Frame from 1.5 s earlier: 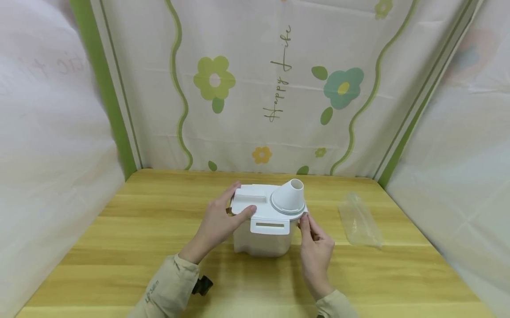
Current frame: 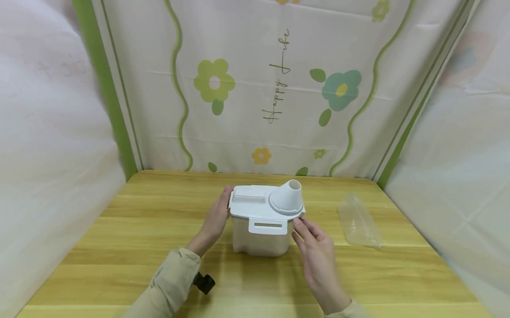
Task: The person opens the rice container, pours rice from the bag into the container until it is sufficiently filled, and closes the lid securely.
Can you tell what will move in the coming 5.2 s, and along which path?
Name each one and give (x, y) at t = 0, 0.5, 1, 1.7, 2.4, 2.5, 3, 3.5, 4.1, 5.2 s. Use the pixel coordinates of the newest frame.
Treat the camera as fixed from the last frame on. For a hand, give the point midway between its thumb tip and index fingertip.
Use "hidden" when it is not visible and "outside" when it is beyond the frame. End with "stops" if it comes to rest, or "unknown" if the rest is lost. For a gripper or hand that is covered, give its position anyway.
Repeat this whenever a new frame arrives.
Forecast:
left hand: (233, 188) (236, 197) (241, 201) (247, 209) (251, 216) (251, 214) (249, 215) (250, 216) (241, 219) (240, 214)
right hand: (297, 219) (291, 210) (289, 207) (288, 212) (284, 204) (283, 205) (280, 200) (279, 199) (277, 208) (279, 214)

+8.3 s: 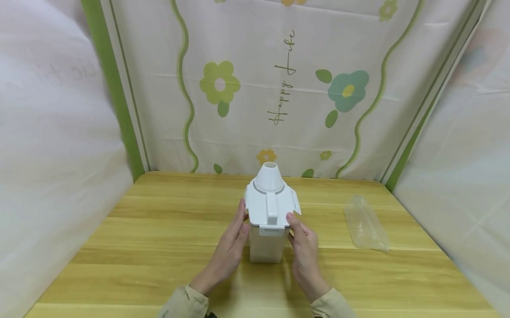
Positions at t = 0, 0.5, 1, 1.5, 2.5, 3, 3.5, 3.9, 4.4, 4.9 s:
right hand: (285, 223) (286, 223) (285, 223) (284, 223) (284, 222) (284, 223) (284, 223) (282, 223) (292, 203) (289, 203)

